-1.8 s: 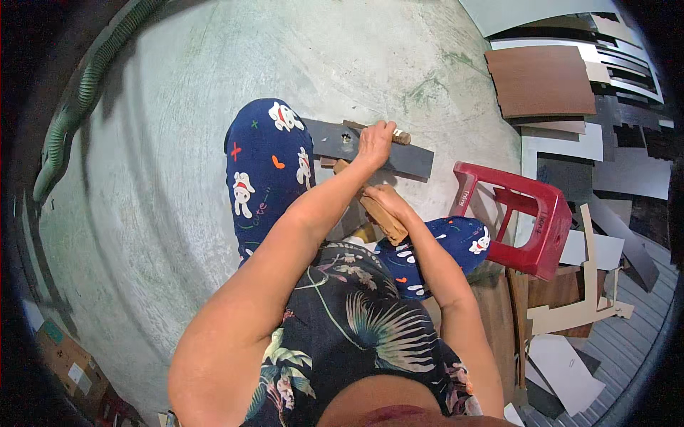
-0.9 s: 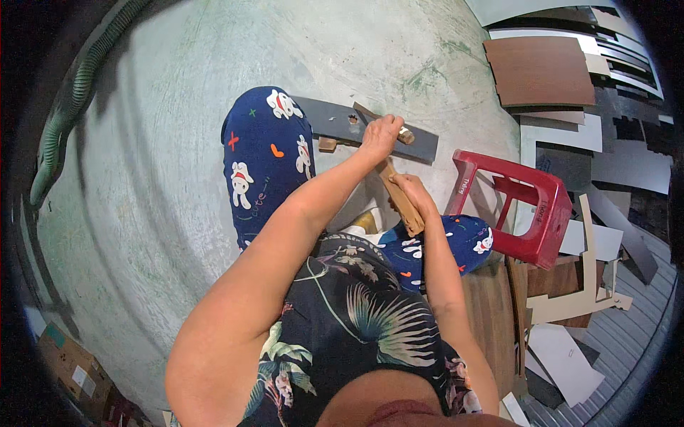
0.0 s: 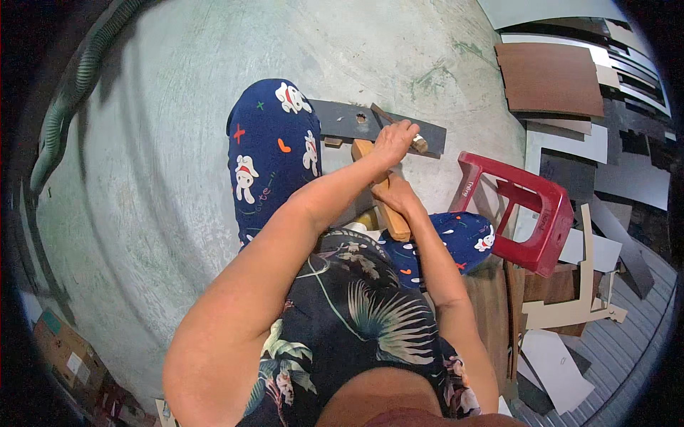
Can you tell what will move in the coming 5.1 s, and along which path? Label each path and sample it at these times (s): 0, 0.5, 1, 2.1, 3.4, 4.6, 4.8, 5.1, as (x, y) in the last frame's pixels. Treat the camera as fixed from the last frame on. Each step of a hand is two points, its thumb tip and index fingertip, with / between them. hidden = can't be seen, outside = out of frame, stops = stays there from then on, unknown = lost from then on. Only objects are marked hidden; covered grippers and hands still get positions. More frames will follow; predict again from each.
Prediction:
dark gray board with a hole: (366, 124) (366, 124) (366, 124) (370, 102) (376, 94) (364, 113) (362, 111) (364, 102)
wooden-handled chisel: (399, 128) (397, 127) (398, 125) (395, 115) (430, 130) (440, 116) stops
long wooden block: (381, 192) (379, 189) (377, 187) (384, 177) (421, 179) (433, 179) stops
left hand: (408, 136)/(411, 132) (406, 137)/(410, 132) (405, 135)/(412, 128) (402, 123)/(408, 118) (434, 143)/(445, 127) (448, 132)/(451, 113) stops
right hand: (370, 186)/(380, 176) (372, 180)/(378, 177) (369, 181)/(378, 174) (372, 167)/(381, 160) (401, 149)/(429, 147) (368, 146)/(379, 111) (367, 142)/(377, 107) (369, 130)/(380, 96)

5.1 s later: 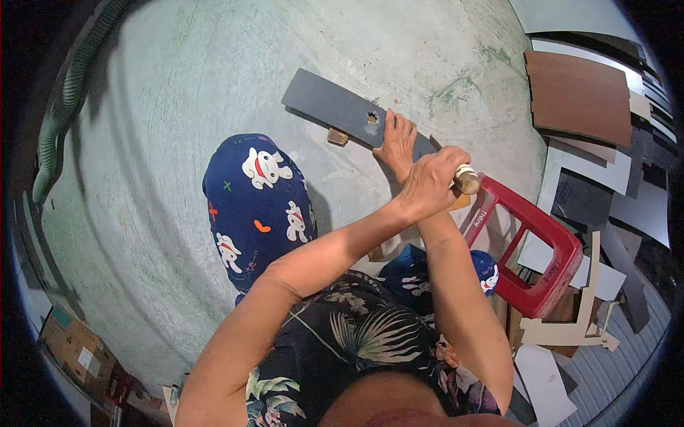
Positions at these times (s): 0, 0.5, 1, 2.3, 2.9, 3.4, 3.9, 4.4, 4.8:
wooden-handled chisel: (451, 163) (448, 160) (447, 157) (385, 130) (388, 134) (393, 133) (395, 131) (408, 128) (398, 132)
left hand: (460, 184)/(465, 162) (457, 181)/(464, 158) (448, 173)/(461, 155) outside/(459, 418) outside/(455, 412) (441, 426)/(456, 411) (437, 410)/(455, 396) (393, 208)/(393, 196) (409, 153)/(410, 130)
right hand: (376, 148)/(390, 111) (379, 149)/(390, 109) (371, 160)/(399, 132) (383, 141)/(389, 129) (381, 143)/(393, 136) (386, 141)/(400, 136) (387, 139)/(401, 131) (395, 136)/(409, 128) (383, 145)/(400, 126)

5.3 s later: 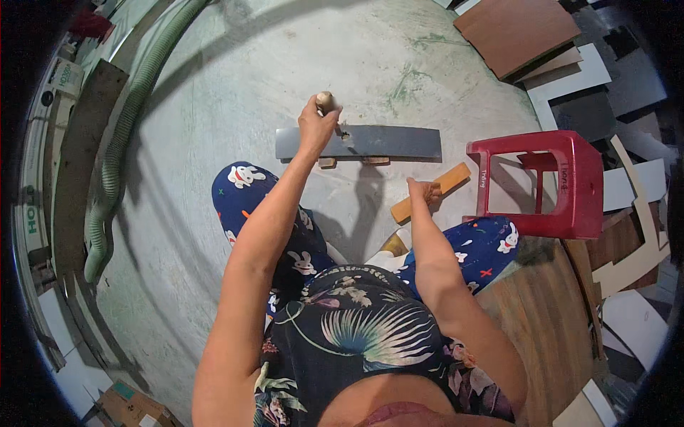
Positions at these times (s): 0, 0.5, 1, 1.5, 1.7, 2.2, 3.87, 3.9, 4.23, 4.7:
wooden-handled chisel: (328, 111) (321, 117) (336, 119) (340, 124) (340, 123) (341, 122) (373, 137) (372, 136) (367, 126) (365, 126)
long wooden block: (432, 192) (429, 194) (449, 162) (430, 129) (423, 128) (414, 129) (425, 133) (425, 133) (417, 132) (412, 131)
left hand: (339, 109)/(328, 104) (333, 113)/(322, 109) (346, 113)/(336, 109) (348, 121)/(339, 113) (346, 124)/(339, 112) (349, 126)/(342, 110) (380, 142)/(380, 124) (379, 141)/(380, 123) (374, 134)/(371, 114) (374, 132)/(370, 114)
right hand: (408, 178)/(435, 181) (417, 188)/(431, 203) (452, 152)/(450, 155) (435, 127)/(425, 125) (429, 130)/(418, 123) (418, 136)/(411, 121) (429, 138)/(426, 133) (429, 138)/(425, 133) (422, 139)/(420, 133) (414, 142)/(417, 134)

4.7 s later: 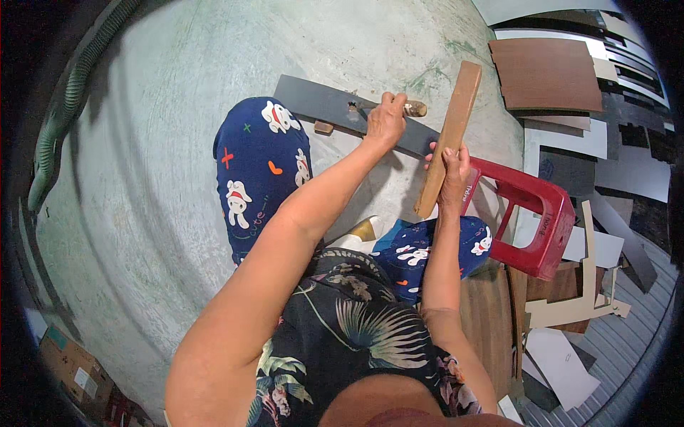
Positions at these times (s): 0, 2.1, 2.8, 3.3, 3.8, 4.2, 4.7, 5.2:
wooden-handled chisel: (392, 108) (391, 124) stops
long wooden block: (451, 138) (396, 154) stops
left hand: (398, 117)/(403, 99) (401, 131)/(403, 121) stops
right hand: (446, 148)/(447, 139) (521, 362)/(508, 367) (474, 379)/(477, 394) (461, 389)/(470, 395) (455, 403)/(463, 402) (481, 373)/(477, 373) (509, 365)/(498, 367) (423, 145)/(418, 147)

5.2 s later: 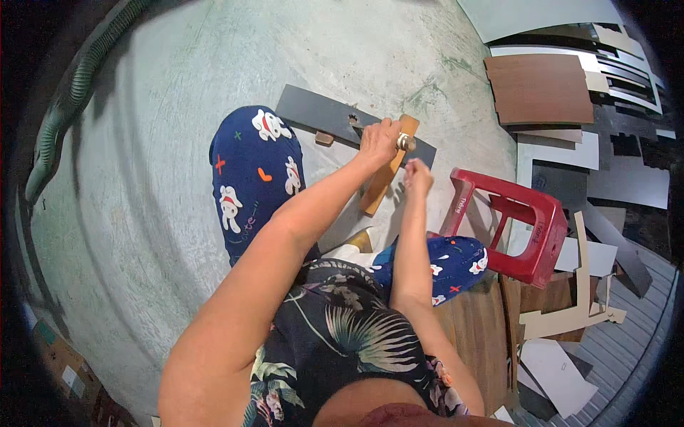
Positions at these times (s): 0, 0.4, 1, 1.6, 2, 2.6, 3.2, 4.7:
long wooden block: (389, 165) (389, 166) (409, 152) (433, 148) (429, 150) (425, 148) (425, 146) (444, 152)
right hand: (413, 158)/(409, 160) (367, 181)/(392, 174) (396, 159)/(404, 156) (424, 161)/(427, 159) (419, 166)/(425, 163) (415, 167)/(421, 162) (411, 170)/(429, 154) (419, 178)/(436, 165)

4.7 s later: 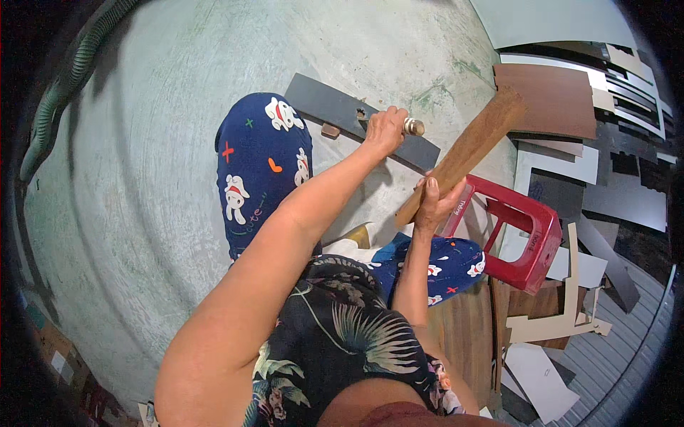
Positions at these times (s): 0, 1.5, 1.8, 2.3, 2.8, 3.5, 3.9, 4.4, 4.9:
long wooden block: (462, 158) (463, 160) (435, 153) (426, 161) (408, 176) (407, 169) (406, 171) (405, 170) (407, 175)
right hand: (429, 179)/(446, 167) (438, 181)/(451, 171) (423, 173)/(437, 165) (415, 172)/(414, 170) (421, 170)/(398, 170) (423, 164)/(400, 162) (421, 165)/(398, 165) (419, 164)/(398, 161) (421, 169)/(400, 167)

